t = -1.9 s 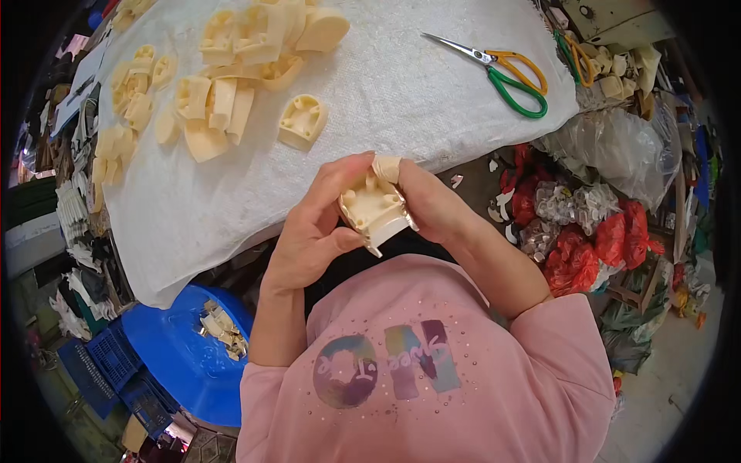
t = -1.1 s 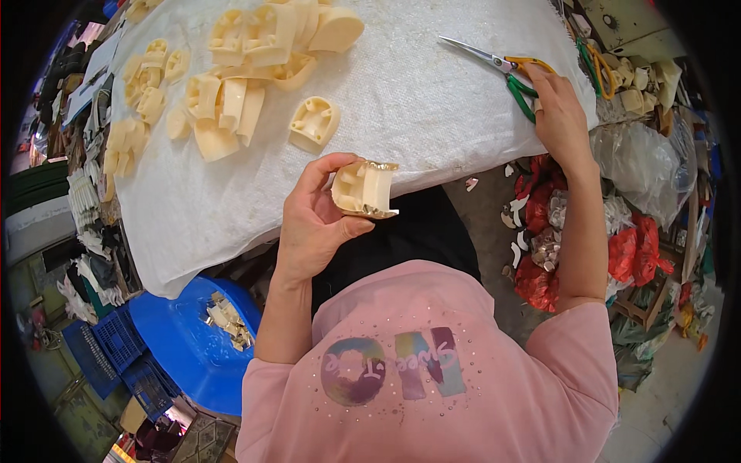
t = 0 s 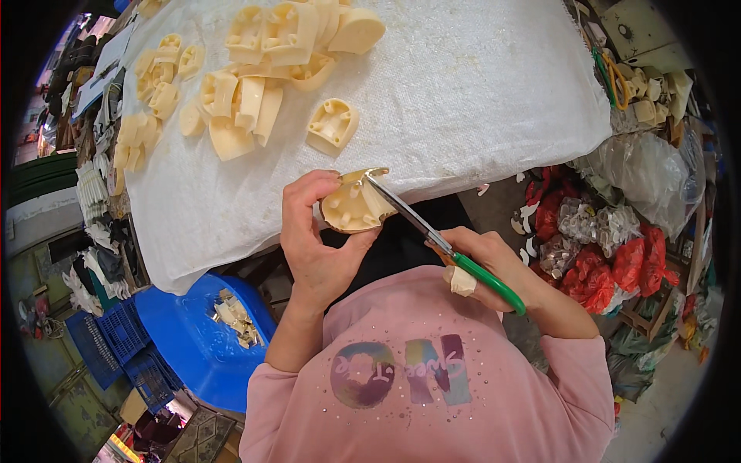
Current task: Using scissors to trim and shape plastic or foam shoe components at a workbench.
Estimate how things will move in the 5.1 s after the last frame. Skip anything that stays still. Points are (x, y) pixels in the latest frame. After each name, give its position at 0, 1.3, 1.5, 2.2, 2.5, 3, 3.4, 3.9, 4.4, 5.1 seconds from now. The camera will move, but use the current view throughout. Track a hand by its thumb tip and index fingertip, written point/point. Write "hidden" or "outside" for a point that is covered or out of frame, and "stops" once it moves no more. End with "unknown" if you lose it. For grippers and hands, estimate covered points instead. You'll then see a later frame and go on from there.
gold-wrapped shoe heel: (354, 203) (345, 204) (345, 204) (409, 157) (412, 152) (406, 154) (404, 150) (398, 150) (403, 147) (243, 240)
scissors with green and orange handles: (442, 243) (467, 224) (465, 223) (564, 137) (580, 153) (580, 148) (537, 141) (520, 98) (517, 89) (530, 68)
left hand: (377, 220)/(338, 184) (349, 227)/(336, 178) (351, 226)/(335, 178) (409, 182)/(398, 137) (398, 180)/(400, 130) (393, 181)/(396, 134) (392, 178)/(396, 130) (391, 177)/(393, 130) (399, 178)/(398, 129) (265, 250)/(224, 232)
right hand: (444, 280)/(434, 243) (502, 243)/(479, 197) (495, 237)/(481, 199) (591, 189)/(542, 120) (540, 177)/(537, 111) (538, 165)/(537, 105) (495, 159)/(490, 106) (476, 110)/(474, 68) (467, 101)/(472, 55) (533, 84)/(537, 55)

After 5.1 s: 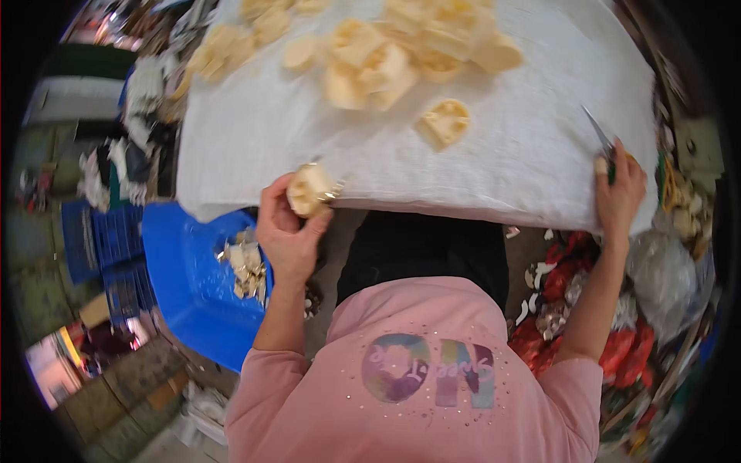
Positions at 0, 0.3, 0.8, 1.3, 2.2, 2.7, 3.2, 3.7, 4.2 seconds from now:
gold-wrapped shoe heel: (310, 190) (226, 254) hidden hidden hidden hidden hidden hidden hidden
stack of white-backed strips: hidden hidden hidden (672, 62) (671, 71) (674, 73) (664, 51) hidden (687, 125)
left hand: (329, 209)/(293, 175) (235, 253)/(218, 253) (256, 197)/(229, 188) (437, 187)/(456, 181) (436, 210)/(445, 190) (436, 210)/(450, 184) (447, 210)/(454, 180) (451, 199)/(459, 173) (464, 200)/(479, 170)
right hand: (603, 161)/(616, 139) (604, 165)/(617, 144) (629, 132)/(641, 117) (661, 68)/(671, 64) (671, 63)/(670, 64) unknown

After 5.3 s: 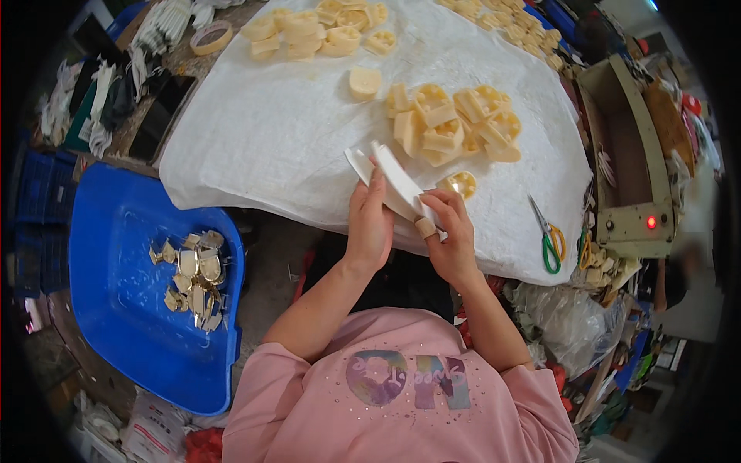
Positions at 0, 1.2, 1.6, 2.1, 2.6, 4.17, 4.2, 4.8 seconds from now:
stack of white-backed strips: (391, 183) (362, 191) (358, 186) (359, 184) (357, 184) (374, 194) (375, 193) (378, 198)
left hand: (377, 171)/(386, 154) (313, 187)/(316, 173) (314, 194)/(316, 179) (320, 198)/(322, 182) (323, 200)/(329, 185) (373, 209)/(374, 203) (371, 207)/(373, 203) (369, 206)/(389, 193)
right hand: (421, 223)/(422, 197) (395, 221)/(390, 207) (400, 201)/(388, 199) (407, 201)/(389, 198) (392, 207)/(392, 201) (528, 198)/(533, 195) (521, 201)/(527, 201) (475, 218)/(478, 198)

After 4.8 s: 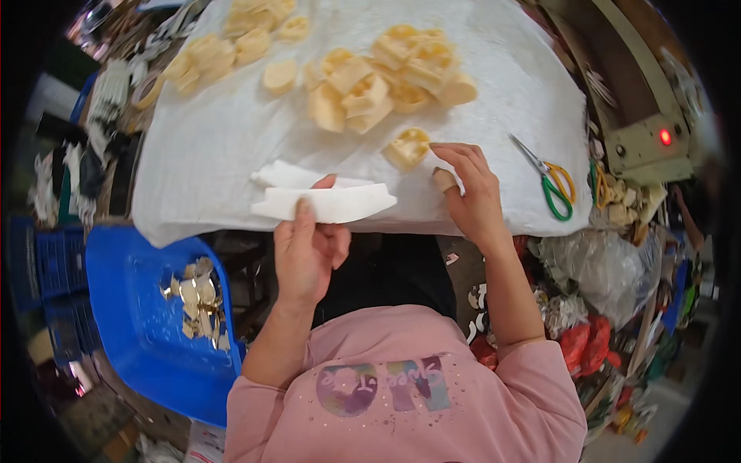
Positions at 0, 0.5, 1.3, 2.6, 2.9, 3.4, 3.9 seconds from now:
cream plastic shoe heel: (408, 148) (457, 138) (431, 231) (404, 219) (403, 223) (404, 217) (406, 240)
single white-backed gold strip: (324, 204) (349, 189) (356, 205) (364, 210) (372, 221) (383, 214) (388, 231)
left hand: (299, 199)/(329, 178) (327, 192)/(355, 170) (365, 215)/(397, 181) (353, 215)/(365, 202) (367, 225)/(376, 212) (390, 240)/(386, 201) (390, 234)/(414, 227)
right hand: (443, 178)/(438, 154) (449, 163)/(455, 134) (438, 228)/(456, 216) (421, 240)/(403, 225) (420, 250)/(403, 233) (412, 241)/(406, 224) (414, 263)/(405, 244)

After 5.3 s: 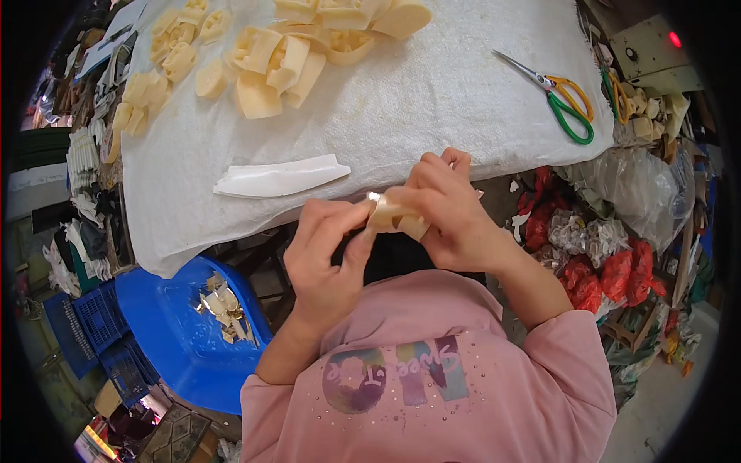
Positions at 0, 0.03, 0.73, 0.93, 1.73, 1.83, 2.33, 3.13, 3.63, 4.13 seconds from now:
cream plastic shoe heel: (396, 214) (398, 211) (402, 236) (400, 226) (380, 227) (386, 223) (388, 215) (382, 218) (406, 238) (383, 214)
single white-backed gold strip: (376, 201) (378, 196) (384, 224) (384, 219) (400, 195) (398, 194) (397, 193) (388, 202) (406, 217) (397, 196)
left hand: (370, 222)/(364, 209) (370, 223)/(364, 210) (390, 218)/(377, 225) (395, 226)/(378, 227) (377, 251)/(369, 255) (380, 252)/(376, 254) (391, 238)/(390, 234) (390, 246)/(386, 238) (395, 256)/(398, 256) (381, 219)/(371, 208)
right hand: (416, 220)/(391, 203) (418, 219)/(392, 202) (425, 234)/(390, 222) (422, 226)/(387, 218) (436, 191)/(418, 180) (443, 194)/(418, 185) (427, 198)/(402, 195) (421, 216)/(399, 199) (415, 248)/(388, 190) (414, 200)/(398, 167)

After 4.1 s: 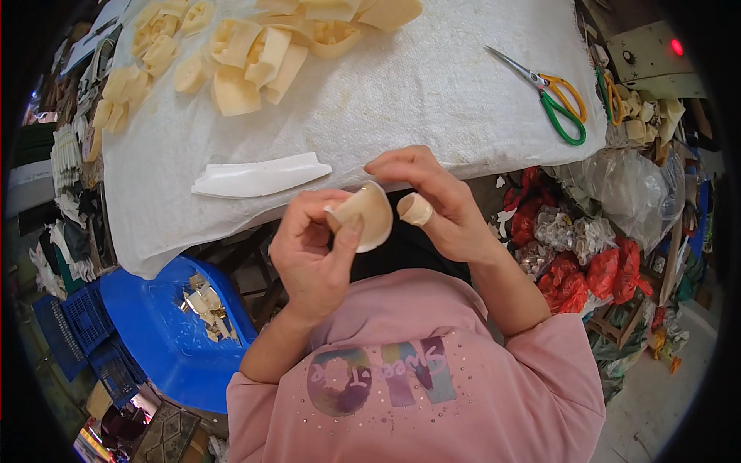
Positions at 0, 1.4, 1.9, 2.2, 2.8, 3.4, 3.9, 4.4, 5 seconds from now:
cream plastic shoe heel: (362, 216) (383, 203) (356, 221) (357, 235) (373, 245) (350, 222) (359, 213) (359, 220) (347, 219)
single white-backed gold strip: (377, 197) (383, 168) (353, 191) (362, 208) (392, 248) (349, 191) (349, 182) (340, 194) (342, 182)
left hand: (361, 222)/(350, 210) (369, 263)/(363, 211) (340, 214)/(346, 162) (336, 212)/(358, 175) (317, 215)/(343, 160) (318, 203)/(328, 166) (354, 224)/(330, 158) (351, 239)/(333, 163) (256, 213)/(333, 150)
right hand: (396, 201)/(379, 166) (394, 227)/(386, 141) (367, 251)/(375, 161) (365, 265)/(358, 191) (358, 202)/(342, 210) (366, 222)/(343, 169) (373, 214)/(352, 163) (359, 261)/(347, 185) (377, 242)/(362, 169)

